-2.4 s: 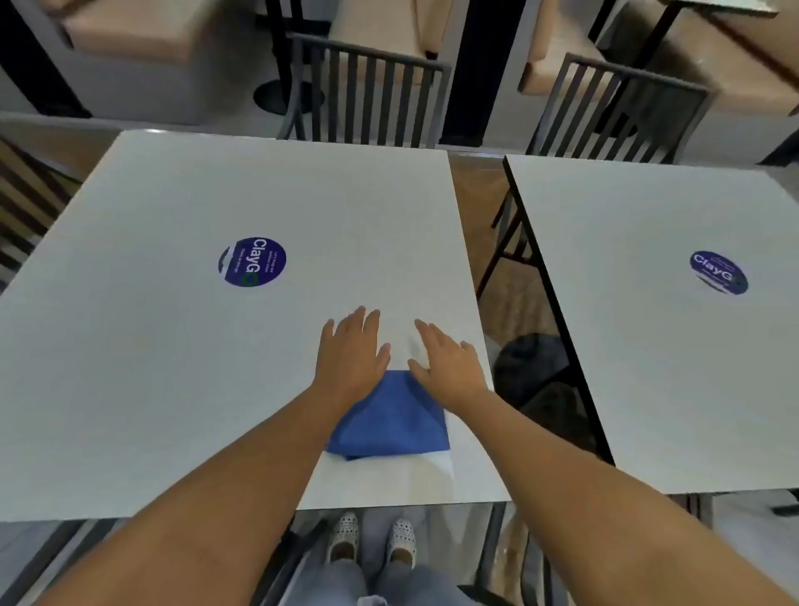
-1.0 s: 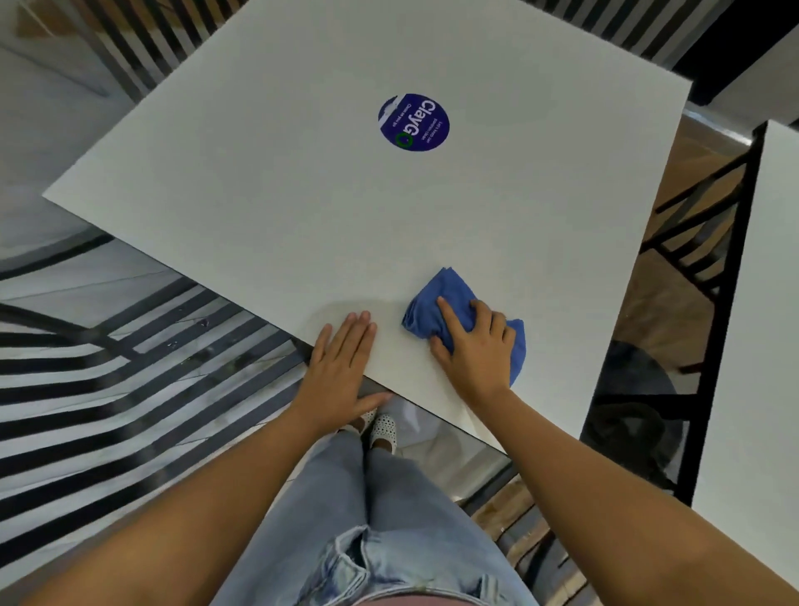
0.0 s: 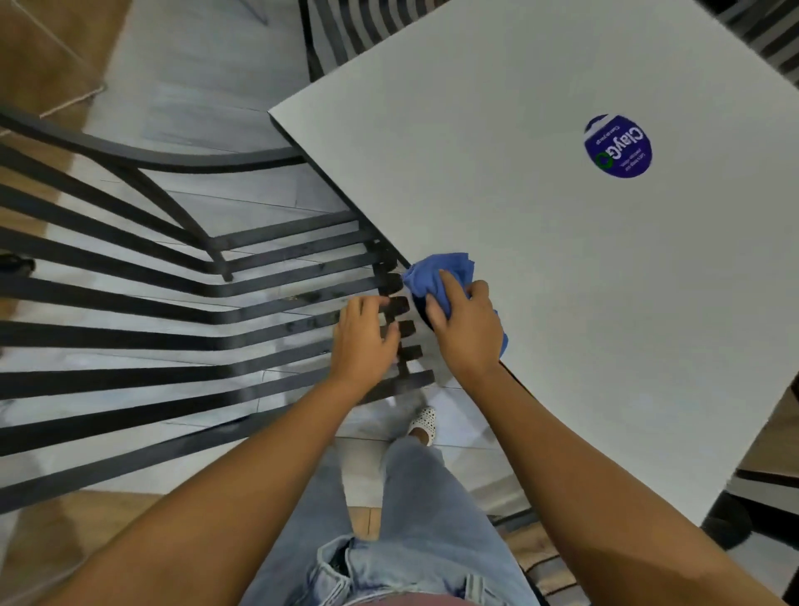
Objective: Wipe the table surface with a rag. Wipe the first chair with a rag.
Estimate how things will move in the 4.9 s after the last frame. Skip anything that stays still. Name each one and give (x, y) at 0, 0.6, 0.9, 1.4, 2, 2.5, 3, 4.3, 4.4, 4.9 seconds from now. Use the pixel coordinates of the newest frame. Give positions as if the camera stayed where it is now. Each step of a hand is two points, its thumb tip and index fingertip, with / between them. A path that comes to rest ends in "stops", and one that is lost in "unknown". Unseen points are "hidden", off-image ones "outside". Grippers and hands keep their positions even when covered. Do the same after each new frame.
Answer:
blue cloth rag: (449, 290) (295, 279) (278, 260) (263, 247) (266, 257) (298, 246) (326, 240) (333, 253) (329, 252) (278, 276)
left hand: (394, 322)/(385, 300) (265, 294)/(260, 284) (258, 272)/(251, 268) (245, 253)/(239, 248) (240, 250)/(236, 236) (269, 238)/(261, 222) (283, 237)/(274, 231) (291, 245)/(287, 231) (283, 259)/(277, 247) (248, 255)/(246, 248)
right hand: (432, 296)/(443, 271) (281, 282)/(296, 265) (265, 266)/(280, 248) (255, 246)/(269, 235) (242, 268)/(246, 230) (276, 243)/(288, 221) (310, 230)/(324, 210) (332, 249)/(331, 234) (333, 242)/(332, 228) (256, 277)/(269, 251)

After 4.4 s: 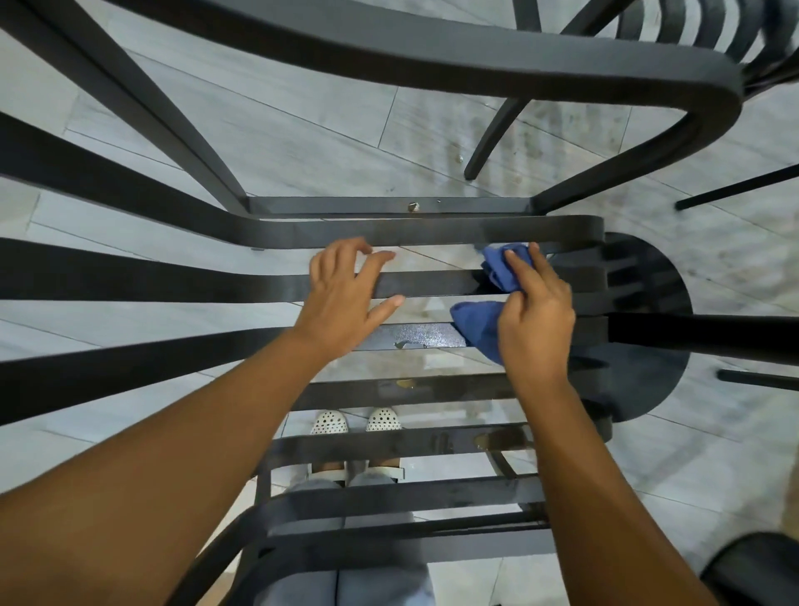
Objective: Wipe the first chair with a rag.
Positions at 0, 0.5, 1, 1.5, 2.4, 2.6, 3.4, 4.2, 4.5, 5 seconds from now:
blue cloth rag: (502, 302) (378, 321) (447, 324) (493, 314) (527, 306) (427, 326) (322, 374) (452, 359) (513, 353) (539, 353)
left hand: (399, 292)/(383, 255) (330, 273)/(325, 248) (358, 298)/(328, 273) (372, 292)/(350, 277) (400, 290)/(379, 275) (387, 289)/(383, 264) (382, 273)/(400, 259) (390, 294)/(381, 268) (385, 290)/(381, 262) (386, 289)/(383, 259)
right hand: (518, 285)/(516, 247) (335, 314)/(369, 262) (400, 318)/(438, 269) (453, 298)/(494, 260) (504, 290)/(543, 260) (397, 320)/(430, 279) (281, 384)/(309, 337) (409, 349)/(434, 310) (476, 337)/(510, 302) (513, 344)/(544, 303)

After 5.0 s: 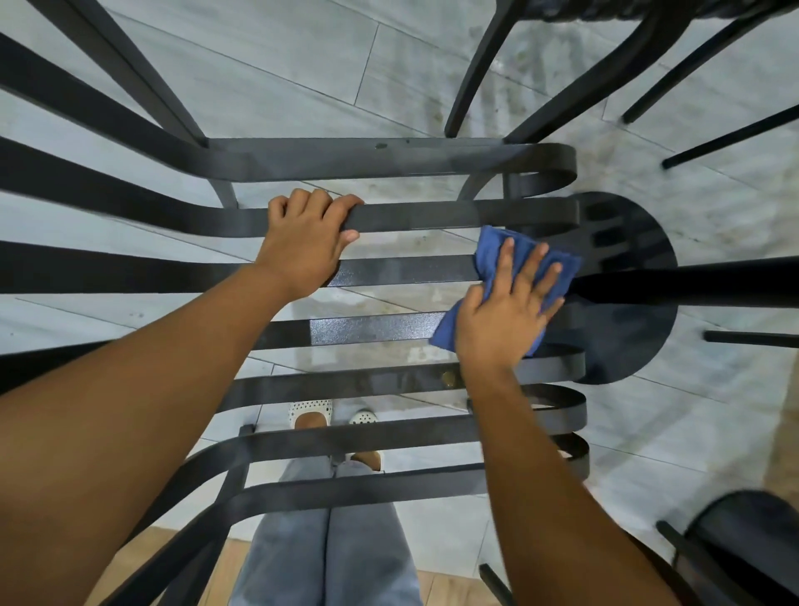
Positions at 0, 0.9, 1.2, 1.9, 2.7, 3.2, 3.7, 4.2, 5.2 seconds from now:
blue cloth rag: (509, 290) (391, 294) (390, 301) (262, 300) (355, 327) (320, 381) (398, 366) (279, 387) (400, 376)
left hand: (350, 226)/(347, 197) (443, 278)/(423, 248) (449, 275)/(415, 266) (323, 305)/(294, 262) (393, 346)/(375, 295) (376, 391)/(326, 338) (449, 381)/(439, 333) (337, 394)/(303, 366) (442, 378)/(419, 368)
right hand: (483, 281)/(514, 239) (444, 224)/(448, 188) (445, 223)/(442, 193) (447, 221)/(446, 187) (445, 220)/(444, 182) (438, 221)/(446, 177) (435, 220)/(452, 173) (424, 237)/(430, 192) (414, 279)/(423, 242)

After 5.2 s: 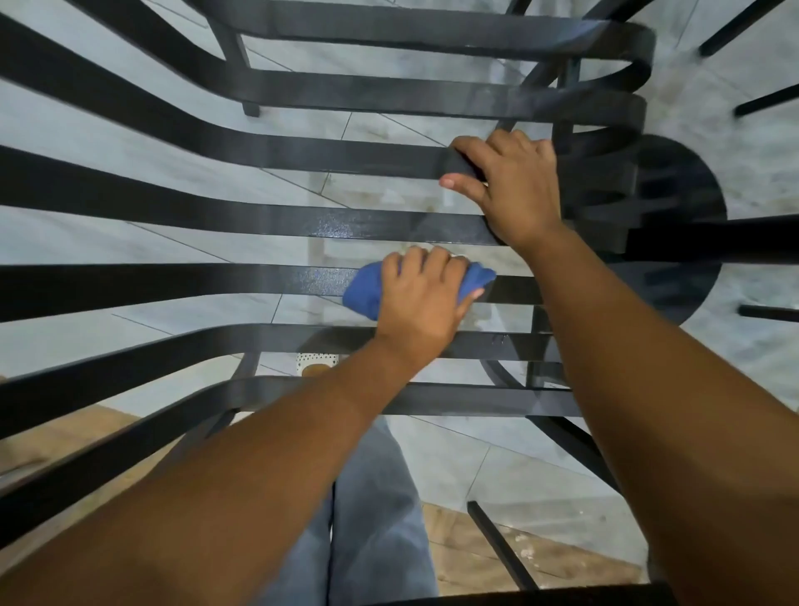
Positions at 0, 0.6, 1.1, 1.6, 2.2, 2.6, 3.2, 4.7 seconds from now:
blue cloth rag: (416, 285) (350, 293) (374, 294) (356, 313) (380, 305) (520, 306) (559, 304) (367, 326)
left hand: (460, 289)/(437, 280) (348, 294)/(351, 256) (319, 254)/(323, 217) (339, 232)/(327, 202) (364, 227)/(336, 196) (366, 231)/(341, 194) (372, 230)/(354, 195) (377, 223)/(390, 190)
right hand: (444, 172)/(458, 139) (388, 300)/(378, 260) (371, 326)/(340, 300) (304, 327)/(335, 249) (306, 327)/(357, 251) (467, 284)/(535, 253) (539, 273)/(603, 266) (310, 369)/(305, 317)

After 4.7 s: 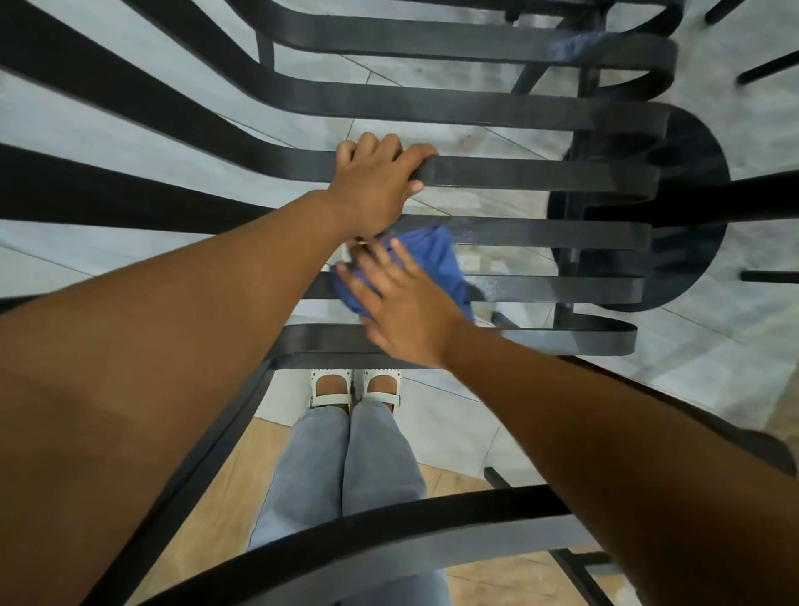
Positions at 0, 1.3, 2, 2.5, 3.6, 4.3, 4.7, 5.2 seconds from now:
blue cloth rag: (409, 275) (524, 288) (544, 291) (555, 278) (441, 213) (430, 192) (356, 194) (274, 212)
left hand: (419, 172)/(429, 141) (409, 179)/(419, 145) (413, 177)/(415, 144) (414, 182)/(419, 148) (444, 162)/(430, 189) (422, 173)/(405, 114) (165, 412)/outside outside
right hand: (357, 315)/(347, 269) (474, 295)/(530, 240) (528, 264)/(578, 260) (559, 246)/(600, 233) (466, 147)/(458, 152) (424, 176)/(464, 117) (371, 131)/(603, 17) (341, 50)/(391, 193)

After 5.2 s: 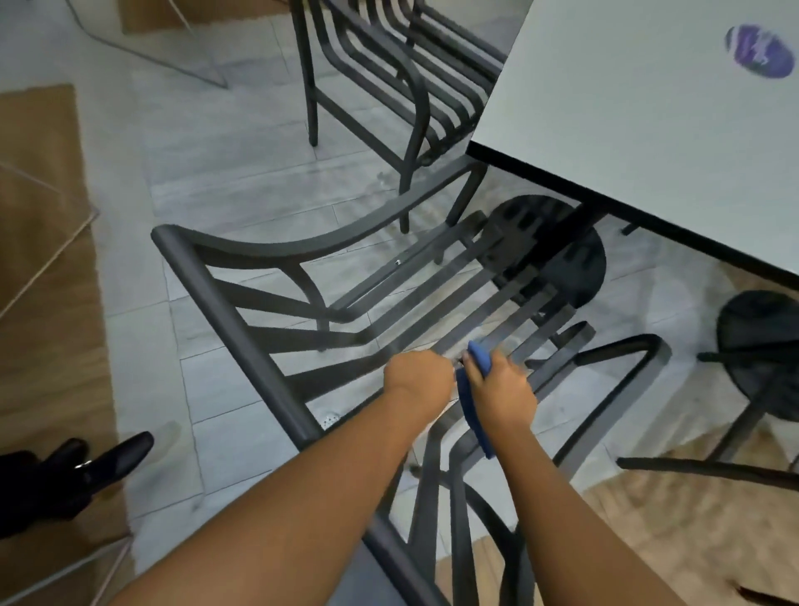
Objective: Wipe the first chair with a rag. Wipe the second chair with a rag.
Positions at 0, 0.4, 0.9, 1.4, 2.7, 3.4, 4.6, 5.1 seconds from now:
blue cloth rag: (474, 390) (439, 358) (383, 310) (334, 239) outside (430, 41) (441, 19) (422, 10)
left hand: (439, 367)/(435, 369) (402, 345)/(401, 321) (380, 278)/(389, 246) (329, 201)/(353, 162) outside (399, 17)/(412, 5) (418, 15)/(428, 2) (420, 1)/outside
right hand: (471, 355)/(488, 367) (444, 327)/(462, 330) (390, 272)/(435, 260) (343, 201)/(403, 203) (398, 14)/outside (428, 34)/(460, 26) (434, 20)/(450, 14) (423, 7)/(432, 5)

